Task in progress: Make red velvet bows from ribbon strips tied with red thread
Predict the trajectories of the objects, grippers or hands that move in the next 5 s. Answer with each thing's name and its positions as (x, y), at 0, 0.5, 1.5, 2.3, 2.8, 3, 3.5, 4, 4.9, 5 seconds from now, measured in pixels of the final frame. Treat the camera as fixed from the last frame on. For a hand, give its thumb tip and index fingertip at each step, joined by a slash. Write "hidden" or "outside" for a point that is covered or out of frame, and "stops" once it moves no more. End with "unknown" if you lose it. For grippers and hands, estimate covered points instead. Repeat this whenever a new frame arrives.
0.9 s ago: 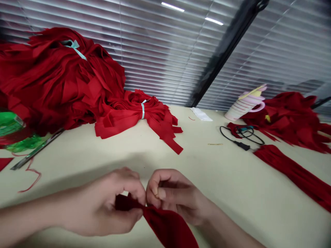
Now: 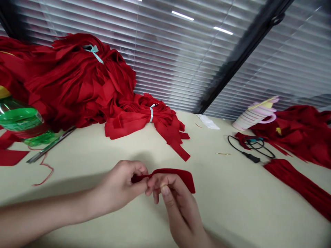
red velvet ribbon bow: (150, 176) (152, 174) (150, 200) (150, 168) (150, 173) (150, 173) (152, 173) (151, 199) (151, 172) (149, 172)
thin gold tie: (162, 193) (159, 189) (154, 196) (154, 180) (149, 194) (156, 190) (164, 187) (159, 189) (152, 182) (151, 184)
left hand: (148, 180)/(147, 191) (151, 177)/(151, 187) (142, 200)/(141, 211) (150, 168)/(148, 179) (148, 172)/(148, 180) (149, 172)/(147, 183) (153, 172)/(147, 185) (143, 199)/(142, 207) (149, 171)/(146, 180) (150, 171)/(145, 180)
right hand: (164, 188)/(159, 194) (160, 195)/(158, 200) (157, 196)/(156, 201) (165, 187)/(158, 188) (156, 200)/(150, 206) (159, 194)/(155, 200) (169, 187)/(169, 196) (164, 184)/(167, 195) (168, 194)/(156, 191) (167, 197)/(154, 197)

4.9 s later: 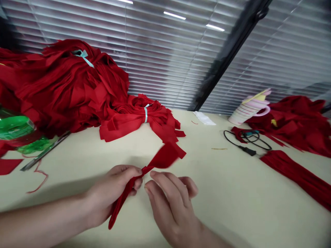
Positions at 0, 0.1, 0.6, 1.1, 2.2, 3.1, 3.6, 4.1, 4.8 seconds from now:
red velvet ribbon bow: (143, 172) (142, 172) (141, 173) (142, 177) (142, 180) (142, 166) (145, 171) (146, 171) (149, 185)
thin gold tie: (144, 182) (143, 184) (144, 188) (148, 189) hidden (143, 177) hidden hidden hidden
left hand: (142, 171)/(139, 180) (143, 171)/(137, 180) (142, 174)/(137, 181) (144, 175)/(134, 186) (142, 184)/(139, 188) (138, 169)/(140, 168) (139, 176)/(144, 174) (147, 171)/(148, 176) (150, 184)/(152, 191)
right hand: (160, 192)/(148, 190) (158, 196)/(146, 196) (151, 199)/(147, 203) (156, 196)/(153, 204) (152, 195)/(149, 201) (145, 184)/(143, 176) (148, 174)/(148, 177) (148, 176)/(150, 180) (147, 183)/(148, 186)

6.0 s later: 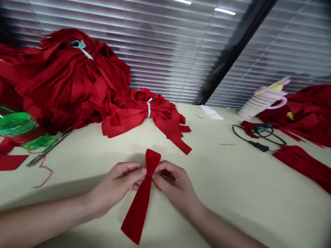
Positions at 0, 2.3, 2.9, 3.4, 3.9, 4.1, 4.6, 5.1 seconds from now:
red velvet ribbon bow: (149, 176) (132, 168) (133, 169) (132, 167) (133, 167) (132, 167) (130, 166) (131, 171)
right hand: (151, 175)/(153, 177) (160, 184)/(151, 156) (147, 180)/(136, 165) (147, 174)/(138, 164) (142, 170)/(135, 166) (143, 172)/(133, 170) (148, 168)/(137, 169) unknown

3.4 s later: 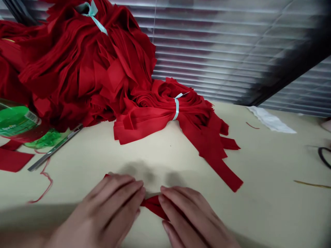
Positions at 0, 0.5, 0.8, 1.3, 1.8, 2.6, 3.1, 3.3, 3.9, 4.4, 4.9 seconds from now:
left hand: (130, 215)/(151, 198) (145, 205)/(147, 206) (145, 202)/(148, 202) (140, 234)/(143, 210) (129, 235)/(142, 217) (137, 238)/(149, 202) (122, 233)/(148, 202) (121, 240)/(141, 201) (122, 237)/(144, 202) outside/(133, 205) outside/(128, 194)
right hand: (170, 220)/(157, 201) (163, 217)/(152, 204) (165, 218)/(149, 209) (175, 218)/(155, 212) unknown

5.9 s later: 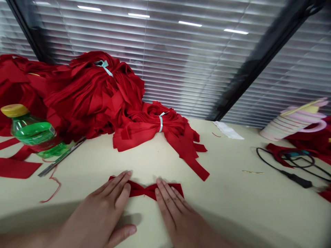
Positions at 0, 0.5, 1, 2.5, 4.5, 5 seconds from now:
red velvet ribbon bow: (144, 191) (144, 189) (146, 192) (153, 176) (145, 164) (145, 164)
left hand: (135, 223)/(132, 185) (143, 193)/(146, 189) (144, 194)/(145, 194) (142, 207)/(153, 193) unknown
right hand: (164, 214)/(154, 190) (151, 193)/(146, 189) (154, 196)/(148, 200) (162, 175)/(158, 166) unknown

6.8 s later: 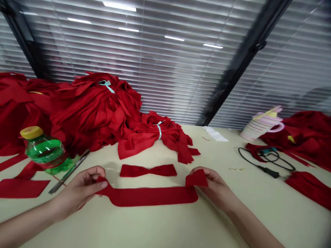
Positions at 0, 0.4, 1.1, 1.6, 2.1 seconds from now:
red velvet ribbon strip: (151, 196) (145, 191) (154, 191) (153, 189) (150, 187)
left hand: (108, 182)/(105, 179) (108, 175)/(104, 173) (159, 228)/(158, 207) (125, 198)/(132, 181) (112, 193)/(119, 183)
right hand: (195, 177)/(191, 175) (181, 166)/(182, 172) (177, 193)/(171, 187) (186, 196)/(177, 188) (190, 193)/(185, 192)

